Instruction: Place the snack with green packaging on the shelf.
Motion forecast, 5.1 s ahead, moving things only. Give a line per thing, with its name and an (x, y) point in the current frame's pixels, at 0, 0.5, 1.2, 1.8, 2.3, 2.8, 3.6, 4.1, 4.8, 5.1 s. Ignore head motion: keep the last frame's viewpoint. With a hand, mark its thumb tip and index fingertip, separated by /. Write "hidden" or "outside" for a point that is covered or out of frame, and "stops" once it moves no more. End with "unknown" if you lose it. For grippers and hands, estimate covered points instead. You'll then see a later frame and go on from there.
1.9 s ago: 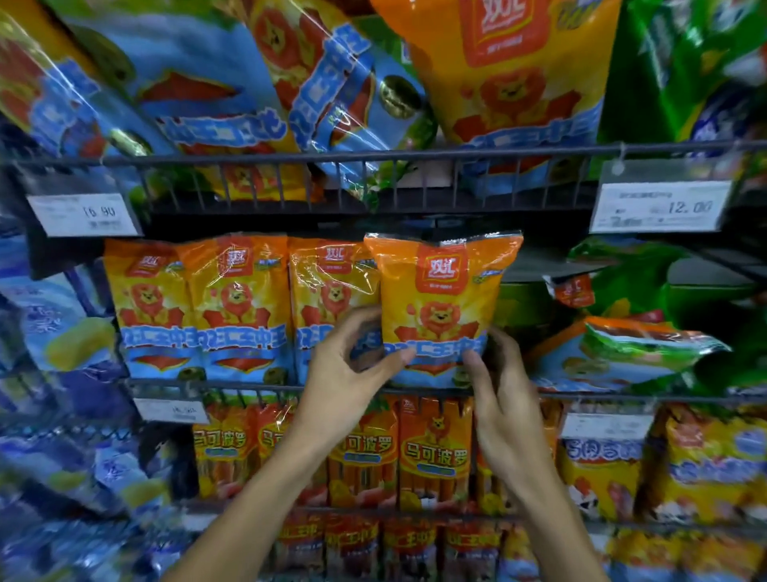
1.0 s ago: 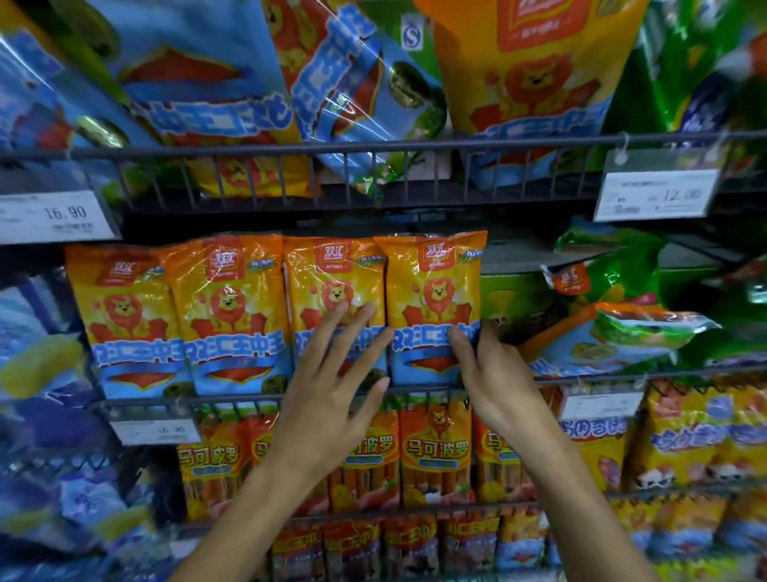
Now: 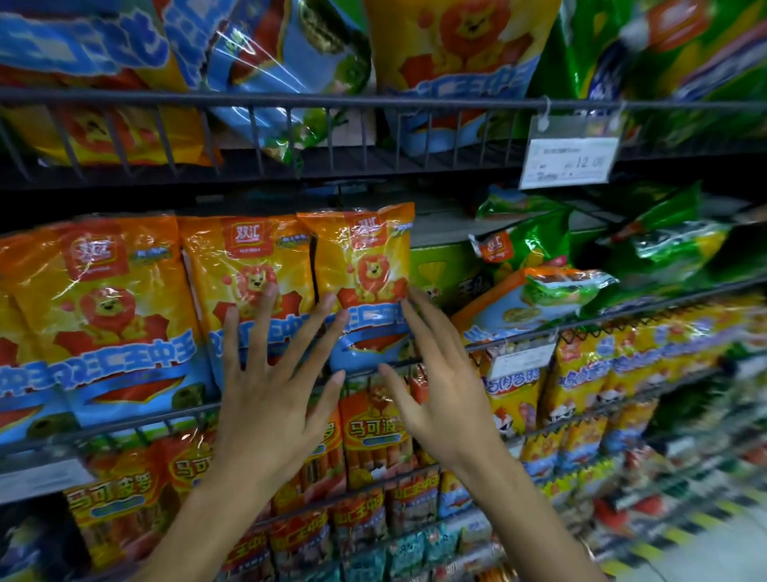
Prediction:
orange sausage snack bag with lion: (527, 302) (527, 302) (506, 278) (511, 299) (516, 317) (472, 355) (463, 260) (502, 278) (500, 284) (484, 280)
green corn sausage snack bag: (527, 246) (527, 246) (527, 246) (527, 246) (527, 246) (527, 246) (542, 266) (560, 264) (570, 262) (570, 262)
left hand: (343, 374)/(337, 310) (437, 372)/(433, 314) (514, 304)/(513, 302) unknown
right hand: (378, 361)/(404, 295) (533, 366)/(556, 323) (537, 352)/(558, 297) unknown

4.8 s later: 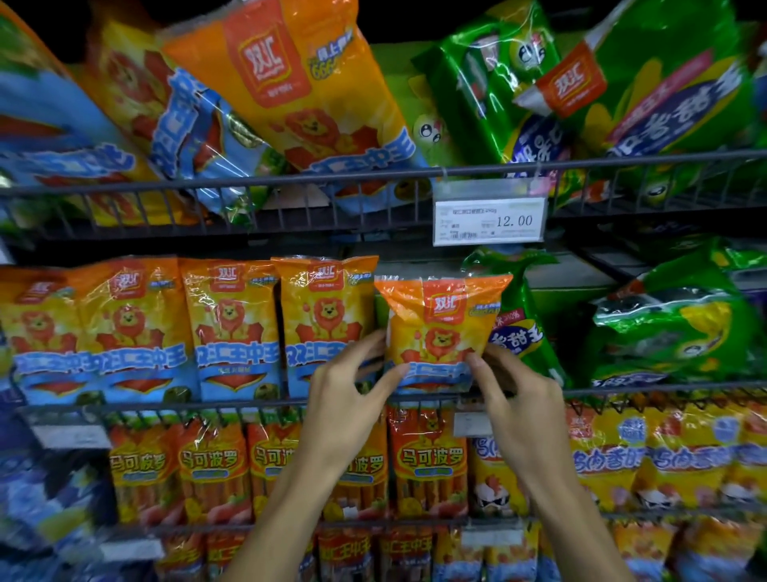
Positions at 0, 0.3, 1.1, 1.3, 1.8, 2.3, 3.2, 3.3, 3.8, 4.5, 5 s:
orange sausage snack bag with lion: (440, 336) (429, 330) (416, 322) stops
green corn sausage snack bag: (518, 324) (518, 324) (518, 324) (518, 324) (518, 324) (520, 321) (553, 302) (528, 315) (508, 319) (517, 316) (511, 319)
left hand: (407, 370)/(392, 328) (404, 354)/(384, 317) (385, 370)/(372, 315) (392, 371)/(386, 318) (405, 371)/(391, 315) (439, 370)/(432, 311) (473, 372)/(456, 310) (475, 372)/(458, 311) (504, 368)/(511, 314) (499, 349)/(505, 290) (495, 390)/(493, 330)
right hand: (474, 359)/(469, 349) (463, 340)/(461, 334) (448, 317)/(457, 359) (448, 323)/(450, 360) (457, 321)/(451, 343) (546, 371)/(574, 331) (570, 312)/(580, 365) (543, 321)/(543, 340) (528, 310)/(534, 300) (498, 346)/(525, 286) (534, 401)/(541, 348)

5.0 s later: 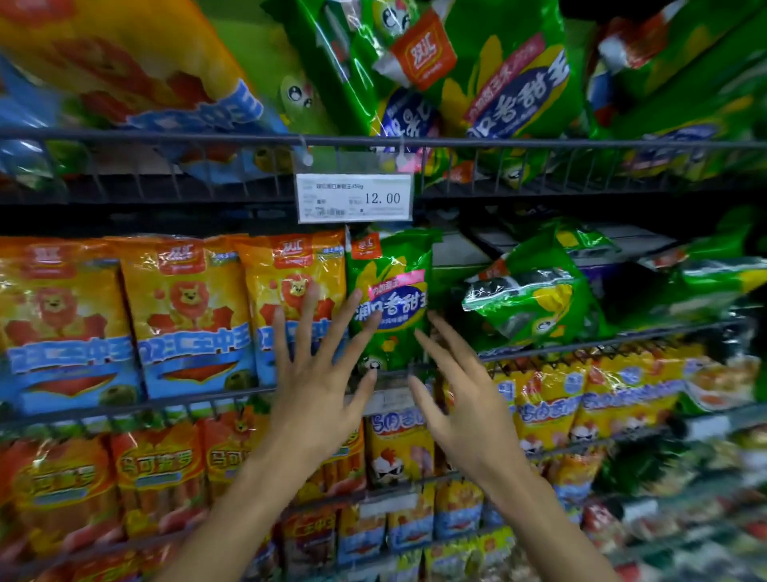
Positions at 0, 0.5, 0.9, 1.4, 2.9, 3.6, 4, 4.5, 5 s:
green corn sausage snack bag: (530, 307) (530, 307) (500, 312) (497, 310) (500, 286) (539, 333) (553, 332) (516, 257) (495, 296)
left hand: (376, 370)/(373, 310) (466, 379)/(457, 315) (526, 341)/(441, 303) (509, 333)/(459, 327) (486, 309)/(451, 310) (538, 316)/(506, 271) (549, 351)/(514, 318) (508, 287)/(487, 258) (482, 310)/(454, 252)
right hand: (408, 377)/(416, 326) (548, 364)/(561, 324) (548, 362)/(542, 317) (536, 365)/(547, 303) (555, 311)/(519, 294) (564, 293)/(527, 287) (583, 297)/(534, 284) (562, 299)/(533, 259) (520, 302)/(487, 299)

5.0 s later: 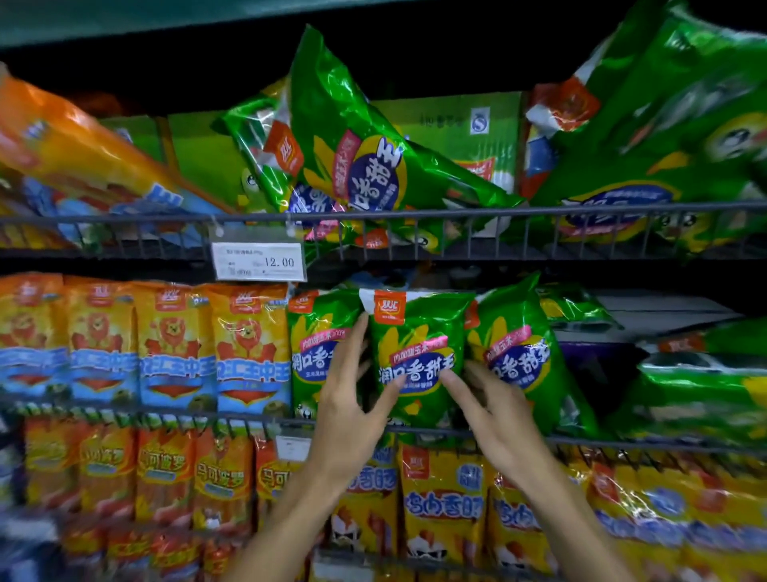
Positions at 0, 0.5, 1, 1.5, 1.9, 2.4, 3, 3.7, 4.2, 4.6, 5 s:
green corn sausage snack bag: (521, 358) (521, 358) (521, 358) (514, 356) (520, 352) (520, 343) (522, 352) (503, 362) (509, 362) (511, 356) (511, 356)
left hand: (404, 376)/(369, 313) (386, 393)/(370, 334) (401, 393)/(379, 333) (447, 403)/(435, 340) (444, 402)/(431, 339) (446, 401)/(429, 335) (441, 412)/(433, 344) (435, 408)/(438, 345) (445, 403)/(444, 343) (437, 383)/(432, 327) (444, 378)/(439, 320)
right hand: (441, 373)/(443, 366) (427, 366)/(440, 399) (464, 398)/(464, 369) (519, 388)/(568, 337) (525, 377)/(553, 346) (525, 354)/(542, 339) (521, 369)/(525, 358) (501, 384)/(509, 384) (509, 392)/(549, 353) (459, 383)/(489, 320) (463, 383)/(489, 315)

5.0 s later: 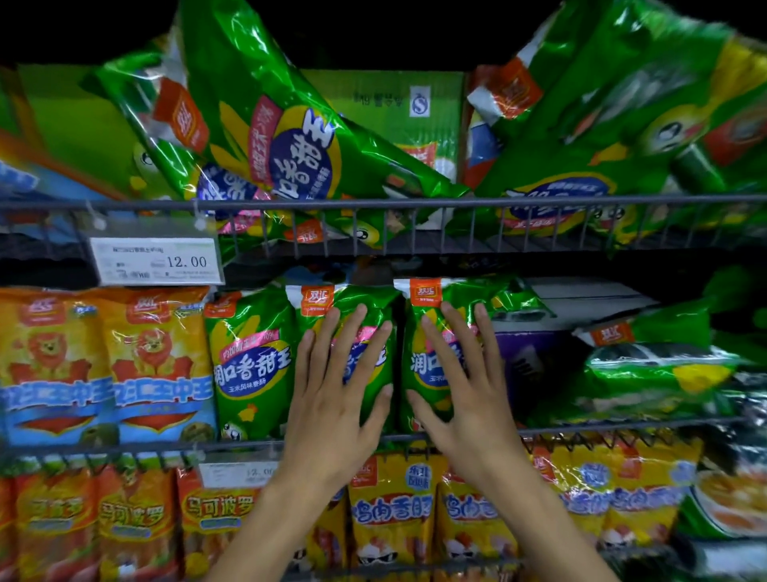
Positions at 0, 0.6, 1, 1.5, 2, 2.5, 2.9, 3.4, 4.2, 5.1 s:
green corn sausage snack bag: (653, 384) (653, 384) (634, 381) (585, 354) (562, 374) (594, 451) (646, 452) (625, 458) (554, 335) (586, 344)
green corn sausage snack bag: (653, 328) (653, 328) (653, 328) (653, 328) (653, 328) (653, 328) (653, 328) (653, 328) (619, 356) (686, 354)
left hand: (388, 381)/(380, 319) (552, 450)/(546, 372) (622, 407)/(556, 364) (573, 388)/(556, 364) (535, 409)/(505, 381) (580, 488)/(538, 470) (502, 510)/(460, 450) (621, 508)/(566, 444) (564, 374)/(526, 339) (577, 380)/(544, 326)
right hand: (408, 384)/(432, 312) (611, 457)/(643, 420) (639, 443)/(662, 392) (635, 421)/(653, 373) (642, 450)/(637, 408) (627, 488)/(593, 474) (695, 472)/(671, 431) (662, 451)/(643, 405) (667, 365)/(665, 341) (723, 361)/(744, 336)

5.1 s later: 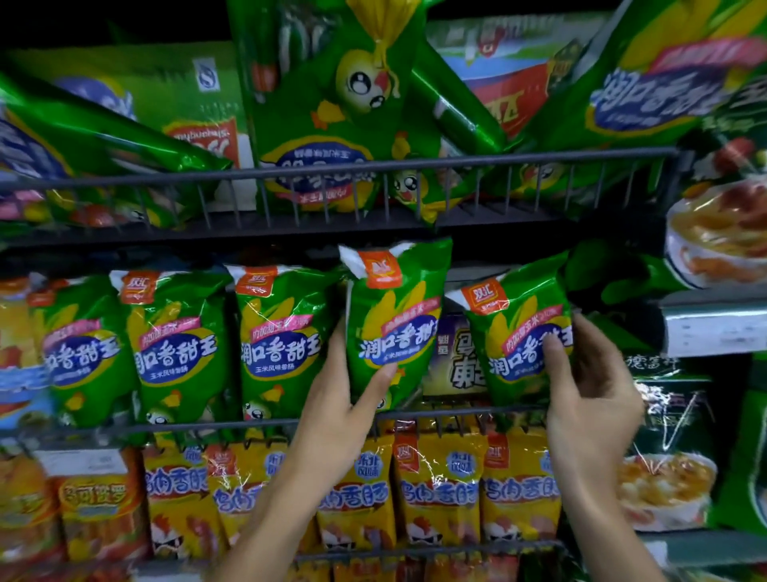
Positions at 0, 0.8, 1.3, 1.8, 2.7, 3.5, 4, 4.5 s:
green corn sausage snack bag: (395, 326) (391, 330) (381, 327) (378, 338) (384, 338) stops
green corn sausage snack bag: (525, 336) (522, 338) (522, 338) (522, 338) (522, 338) (529, 328) (536, 308) (503, 308)
left hand: (394, 365)/(363, 309) (373, 362)/(344, 302) (306, 351)/(289, 293) (303, 386)/(274, 326) (338, 427)/(333, 361) (517, 364)/(501, 325) (502, 325)/(496, 272) (484, 350)/(459, 274)
right hand: (550, 342)/(574, 315) (404, 366)/(408, 346) (394, 352)/(408, 343) (396, 363)/(410, 375) (419, 393)/(437, 336) (550, 360)/(558, 325) (537, 348)/(543, 314) (527, 338)/(521, 315)

